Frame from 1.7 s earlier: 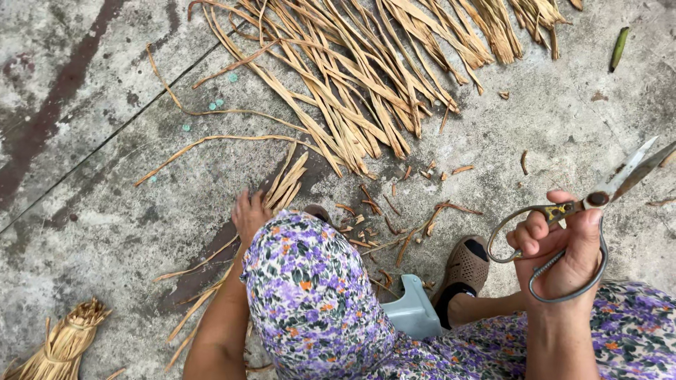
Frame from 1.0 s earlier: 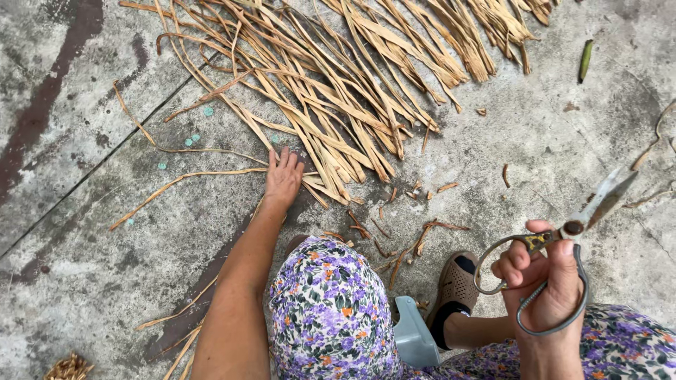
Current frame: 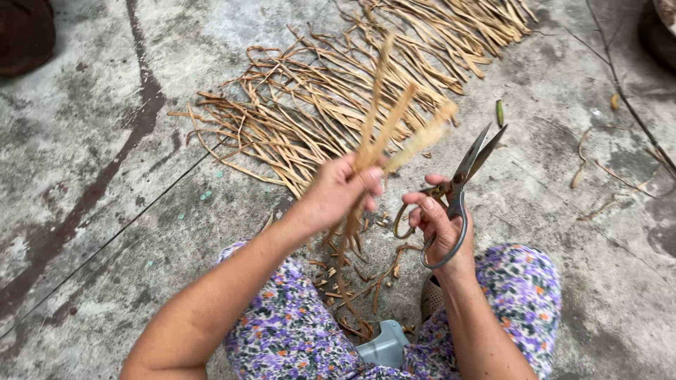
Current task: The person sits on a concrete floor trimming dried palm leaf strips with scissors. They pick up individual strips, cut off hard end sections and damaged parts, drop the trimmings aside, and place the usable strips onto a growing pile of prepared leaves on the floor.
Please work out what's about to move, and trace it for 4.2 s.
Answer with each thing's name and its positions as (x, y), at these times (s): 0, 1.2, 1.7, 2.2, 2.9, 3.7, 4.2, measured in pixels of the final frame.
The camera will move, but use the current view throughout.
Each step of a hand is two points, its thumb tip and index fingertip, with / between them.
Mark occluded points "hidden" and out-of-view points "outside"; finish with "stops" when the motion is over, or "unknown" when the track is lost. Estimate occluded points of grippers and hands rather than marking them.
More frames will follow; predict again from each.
large metal scissors: (456, 187) (507, 197) (509, 193) (508, 196) (438, 215) (514, 206) (506, 208)
bunch of dried leaf strips: (361, 169) (411, 226) (413, 230) (404, 232) (358, 206) (385, 226) (410, 243)
left hand: (374, 175)/(383, 169) (419, 234)/(431, 219) (423, 234)/(432, 229) (416, 230)/(419, 226) (383, 203)/(379, 196) (405, 230)/(409, 223) (420, 243)/(429, 237)
right hand: (426, 200)/(431, 180) (455, 206)/(482, 180) (458, 208)/(481, 177) (457, 209)/(478, 177) (416, 245)/(423, 206) (468, 212)/(495, 185) (462, 215)/(487, 190)

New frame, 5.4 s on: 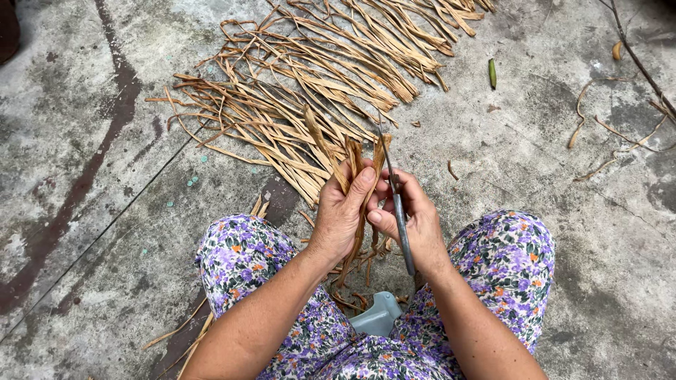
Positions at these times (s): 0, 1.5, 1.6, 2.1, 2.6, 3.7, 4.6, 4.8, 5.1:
large metal scissors: (394, 190) (460, 162) (465, 161) (458, 163) (427, 185) (443, 174) (463, 168) (463, 168) (450, 163)
bunch of dried leaf strips: (357, 185) (389, 196) (382, 196) (383, 201) (329, 177) (340, 180) (378, 199) (382, 201) (362, 188)
left hand: (367, 172)/(373, 168) (414, 213)/(401, 178) (393, 192)/(399, 184) (397, 194)/(395, 187) (346, 164)/(345, 156) (362, 169)/(364, 163) (397, 192)/(405, 194) (396, 187)/(408, 188) (375, 158)/(389, 159)
right hand: (368, 214)/(382, 174) (417, 180)/(442, 151) (421, 179)/(442, 151) (418, 181)/(437, 152) (402, 209)/(410, 169) (409, 197)/(416, 174) (418, 185)/(437, 157) (417, 185)/(437, 156) (403, 188)/(424, 155)

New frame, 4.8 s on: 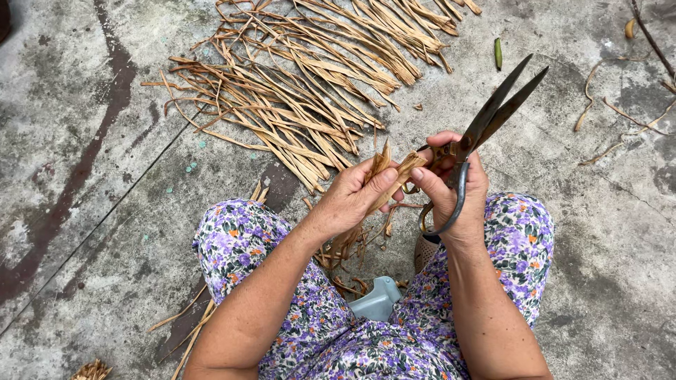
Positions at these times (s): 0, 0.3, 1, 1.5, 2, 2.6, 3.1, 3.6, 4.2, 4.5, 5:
large metal scissors: (462, 151) (448, 146) (439, 148) (491, 125) (429, 169) (386, 178) (386, 201) (381, 183) (339, 234) (350, 214) (337, 230)
bunch of dried leaf strips: (378, 185) (358, 172) (418, 144) (380, 151) (236, 119) (282, 132) (206, 115) (247, 125) (192, 118) (199, 127) (197, 129)
left hand: (393, 171)/(405, 172) (371, 141)/(385, 142) (397, 208)/(398, 163) (390, 180)/(404, 197) (208, 101)/(230, 103) (253, 112)/(276, 118) (150, 114)/(168, 109) (203, 113)/(223, 113) (124, 119)/(138, 114) (134, 120)/(144, 116) (131, 123)/(141, 119)
right hand: (414, 169)/(435, 139) (399, 172)/(422, 137) (401, 160)/(416, 141) (463, 128)/(473, 109) (408, 192)/(408, 159) (371, 204)/(372, 181) (376, 215)/(362, 201) (377, 188)/(358, 186) (340, 242)/(323, 238) (348, 220)/(331, 218) (338, 234)/(321, 237)

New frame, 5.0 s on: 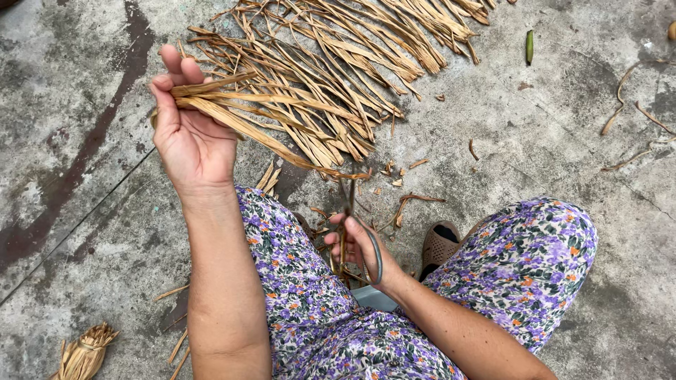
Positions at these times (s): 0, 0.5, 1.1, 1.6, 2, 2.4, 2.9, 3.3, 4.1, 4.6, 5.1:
large metal scissors: (350, 216) (369, 193) (419, 177) (381, 208) (357, 225) (417, 179) (435, 175) (478, 172) (517, 158) (484, 141) (464, 141)
bunch of dried leaf strips: (217, 100) (255, 112) (355, 143) (329, 113) (285, 85) (137, 141) (108, 225) (224, 236) (229, 231) hidden hidden
bunch of dried leaf strips: hidden hidden hidden hidden hidden hidden hidden hidden hidden (283, 100) outside
left hand: (151, 88)/(162, 85) (203, 90)/(219, 90) (376, 143)/(395, 161) (337, 98)/(350, 105) (278, 45)/(300, 43) (28, 98)/(48, 97) (122, 192)/(120, 190) (260, 206)/(246, 195) (287, 135)/(305, 120) (290, 106)/(291, 98) outside
right hand: (351, 220)/(332, 221) (367, 195)/(353, 194) (393, 191)/(407, 170) (366, 220)/(371, 210) (350, 236)/(350, 216) (395, 196)/(408, 168) (411, 185)/(423, 167) (451, 186)/(461, 167) (483, 176)/(496, 161) (454, 162)/(463, 143) (436, 154)/(446, 133)

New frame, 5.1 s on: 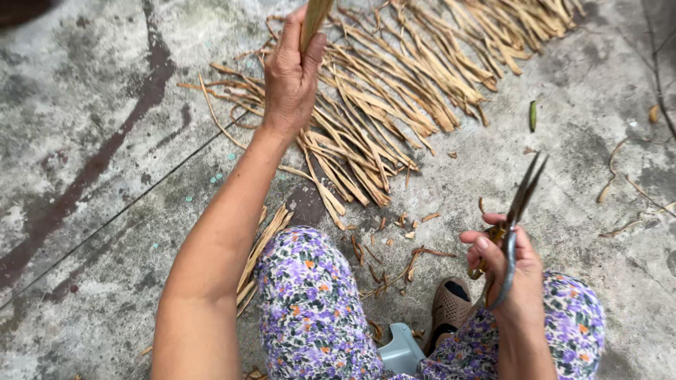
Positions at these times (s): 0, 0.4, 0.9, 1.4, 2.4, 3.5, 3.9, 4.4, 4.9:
large metal scissors: (508, 229) (557, 228) (557, 225) (548, 233) (496, 249) (555, 240) (557, 241) (475, 250) (470, 247)
bunch of dried leaf strips: (306, 47) (446, 213) (460, 251) (454, 257) (407, 232) (455, 266) (449, 272) (426, 245) (428, 247)
left hand: (322, 37)/(318, 7) (467, 210)/(481, 200) (479, 269)/(469, 245) (473, 258)/(475, 248) (436, 232)/(437, 219) (474, 267)/(477, 246) (462, 262)/(460, 255) (445, 235)/(439, 230) (449, 242)/(439, 237)
right hand: (480, 238)/(487, 217) (517, 238)/(533, 210) (511, 237)/(536, 206) (501, 242)/(533, 212) (473, 283)/(475, 243) (504, 249)/(532, 221) (502, 248)/(533, 224) (443, 276)/(468, 228) (440, 274)/(452, 238)

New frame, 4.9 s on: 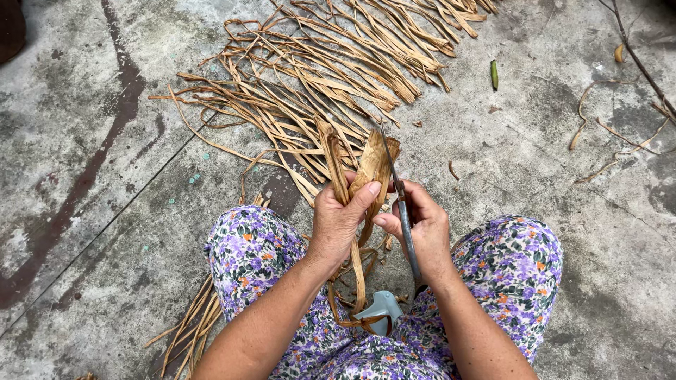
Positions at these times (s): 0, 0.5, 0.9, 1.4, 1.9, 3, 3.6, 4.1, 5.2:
large metal scissors: (399, 192) (415, 193) (436, 182) (459, 192) (470, 181) (424, 195) (417, 196) (417, 201) (609, 180)
bunch of dried leaf strips: (357, 195) (357, 199) (370, 203) (382, 208) (367, 207) (346, 195) (349, 197) (353, 206) (440, 194)
left hand: (373, 188)/(367, 186) (375, 187)/(372, 189) (384, 189)/(387, 184) (397, 210)/(381, 197) (395, 207)/(395, 200) (369, 191)/(364, 168) (362, 190)/(366, 170) (369, 205)/(376, 187) (374, 229)/(363, 221)
right hand: (372, 219)/(386, 188) (384, 208)/(397, 192) (395, 195)/(412, 174) (409, 197)/(437, 174) (428, 192)/(447, 168) (403, 230)/(409, 190) (398, 227)/(406, 191) (404, 237)/(411, 197) (548, 179)/(582, 160)

